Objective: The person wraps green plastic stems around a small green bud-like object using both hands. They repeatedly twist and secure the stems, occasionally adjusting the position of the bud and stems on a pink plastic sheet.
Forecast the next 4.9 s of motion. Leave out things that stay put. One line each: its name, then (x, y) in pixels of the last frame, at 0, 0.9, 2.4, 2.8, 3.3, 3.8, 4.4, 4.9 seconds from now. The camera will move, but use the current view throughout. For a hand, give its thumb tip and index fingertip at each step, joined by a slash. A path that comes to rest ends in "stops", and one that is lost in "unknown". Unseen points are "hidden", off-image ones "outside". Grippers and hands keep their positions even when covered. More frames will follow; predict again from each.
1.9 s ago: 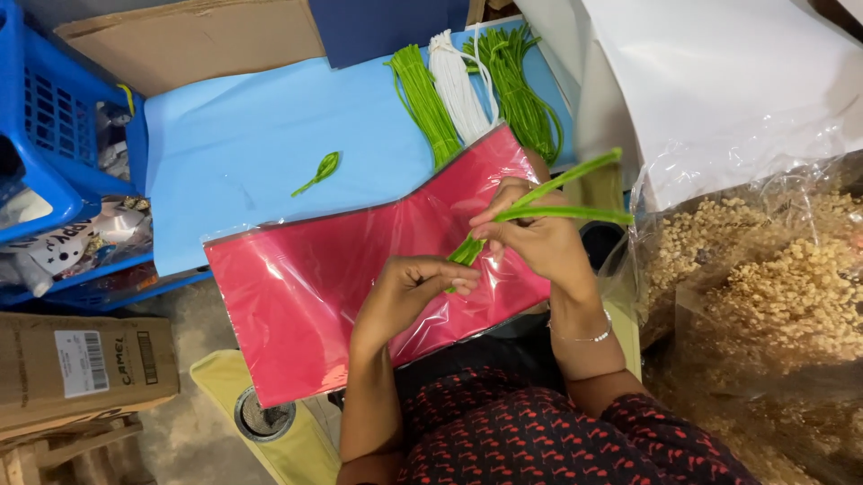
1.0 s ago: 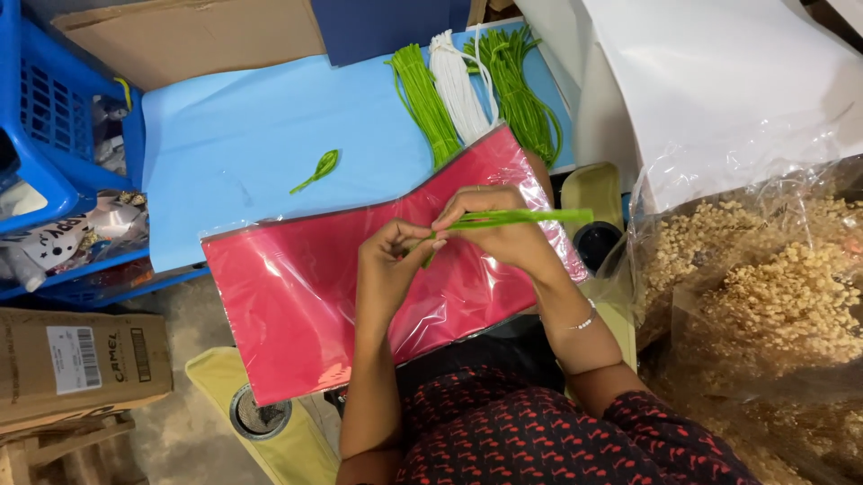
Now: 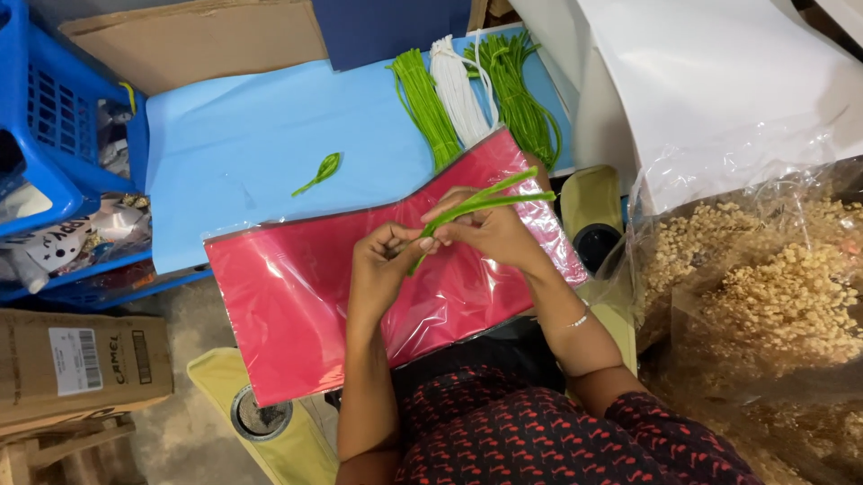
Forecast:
left hand: (431, 243)/(425, 234) (428, 246)/(423, 240) (445, 252)/(438, 236) (445, 261)/(440, 248) (449, 264)/(445, 254) (442, 248)/(436, 240) (444, 262)/(441, 248) (442, 257)/(440, 235)
right hand: (435, 231)/(426, 219) (427, 233)/(421, 229) (440, 239)/(447, 239) (438, 246)/(439, 243) (440, 250)/(443, 250) (437, 232)/(433, 228) (442, 248)/(428, 237) (432, 236)/(431, 244)

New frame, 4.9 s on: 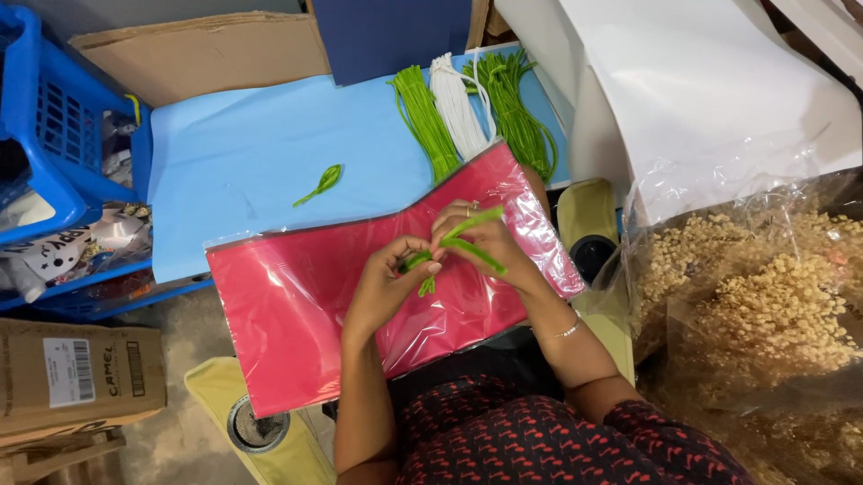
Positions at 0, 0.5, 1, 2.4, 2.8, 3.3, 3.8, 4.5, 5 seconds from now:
folded green pipe-cleaner stems with looped ends: (444, 245) (439, 246) (450, 245) (475, 240) (467, 221) (450, 228) (410, 215) (425, 259) (413, 277)
left hand: (442, 268)/(440, 247) (432, 259)/(431, 247) (441, 256)/(442, 245) (474, 257)/(465, 258) (457, 252)/(456, 247) (451, 245)/(446, 229) (401, 228)/(405, 226) (418, 264)/(424, 263) (417, 275)/(421, 273)
right hand: (433, 247)/(432, 255) (430, 253)/(428, 247) (444, 247)/(440, 248) (479, 226)/(474, 227) (467, 208)/(465, 211) (449, 215)/(449, 213) (452, 224)/(449, 225) (430, 264)/(426, 256) (429, 269)/(419, 266)

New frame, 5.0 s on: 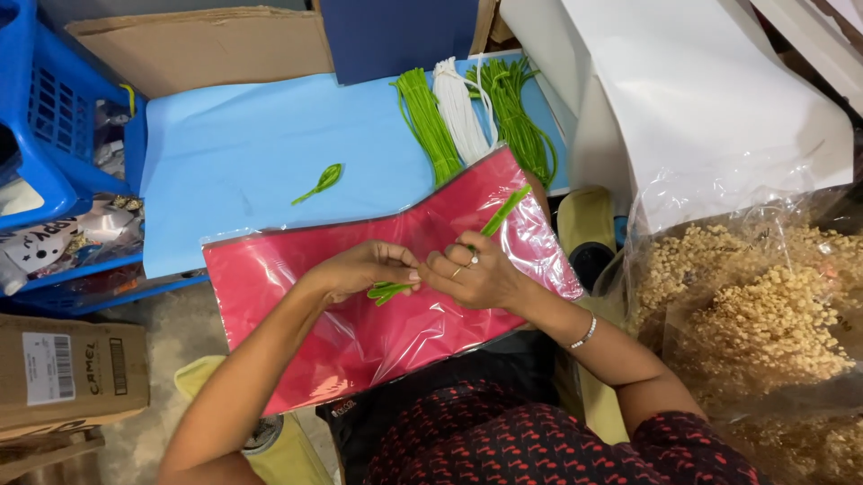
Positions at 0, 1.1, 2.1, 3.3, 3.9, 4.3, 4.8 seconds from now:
folded green pipe-cleaner stems with looped ends: (418, 279) (417, 236) (438, 278) (409, 278) (413, 273) (422, 254) (447, 278)
left hand: (421, 277)/(424, 275) (413, 243)/(416, 239) (430, 284)/(429, 286) (413, 272)/(417, 267) (415, 282)/(419, 276) (417, 251)/(413, 251) (419, 252)/(413, 257)
right hand: (436, 271)/(425, 269) (423, 240)/(425, 233) (438, 283)/(430, 279) (426, 264)/(417, 263) (427, 281)/(423, 277) (429, 257)/(431, 258) (430, 264)/(431, 268)

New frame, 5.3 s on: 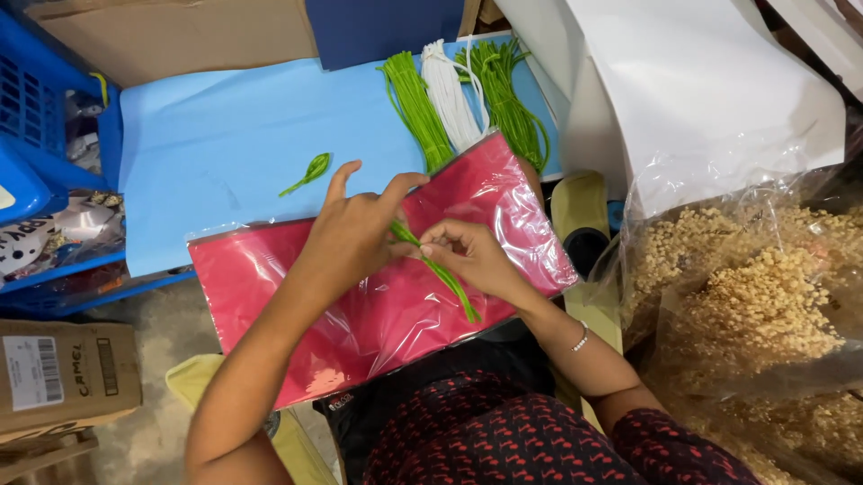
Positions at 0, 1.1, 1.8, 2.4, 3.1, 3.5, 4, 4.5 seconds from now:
folded green pipe-cleaner stems with looped ends: (429, 259) (445, 246) (449, 242) (455, 238) (461, 239) (461, 251) stops
left hand: (409, 259)/(420, 184) (442, 229)/(417, 214) (434, 224)/(434, 212) (439, 235)/(422, 202) (434, 224)/(422, 201) (464, 234)/(455, 203) (445, 226)/(422, 205) (424, 219)/(431, 210)
right hand: (420, 254)/(416, 245) (448, 241)/(445, 230) (449, 239)/(445, 226) (447, 243)/(446, 229) (459, 239)/(458, 233) (455, 230)/(447, 222) (454, 244)/(453, 228) (459, 240)/(459, 228)

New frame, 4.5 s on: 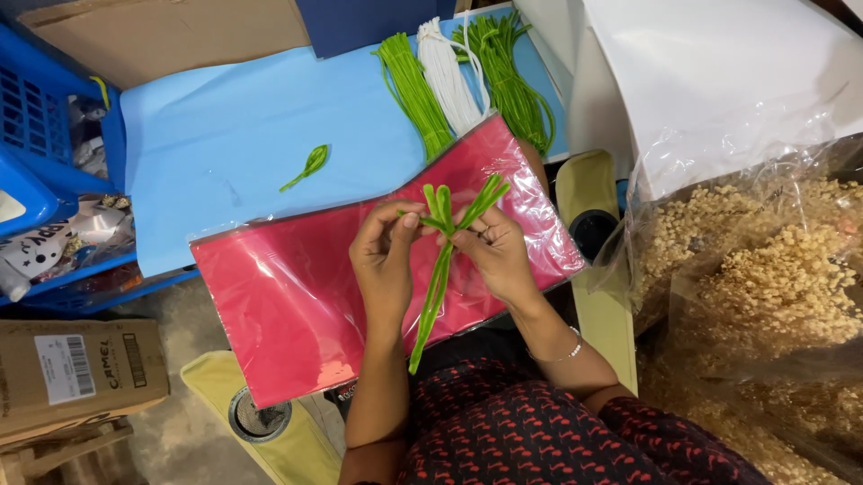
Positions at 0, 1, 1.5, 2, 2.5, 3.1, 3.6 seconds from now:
folded green pipe-cleaner stems with looped ends: (446, 245) (448, 247) (450, 249) (465, 264) (474, 259) (470, 256) (467, 252)
left hand: (411, 213)/(419, 203) (451, 232)/(431, 210) (448, 227)/(438, 219) (465, 237)/(458, 230) (481, 246)/(468, 222) (477, 244)/(462, 227) (471, 245)/(464, 232)
right hand: (451, 232)/(451, 219) (443, 243)/(450, 214) (462, 232)/(456, 203) (472, 233)/(474, 223) (474, 224)/(487, 223) (474, 218)/(478, 211) (462, 218)/(466, 216)

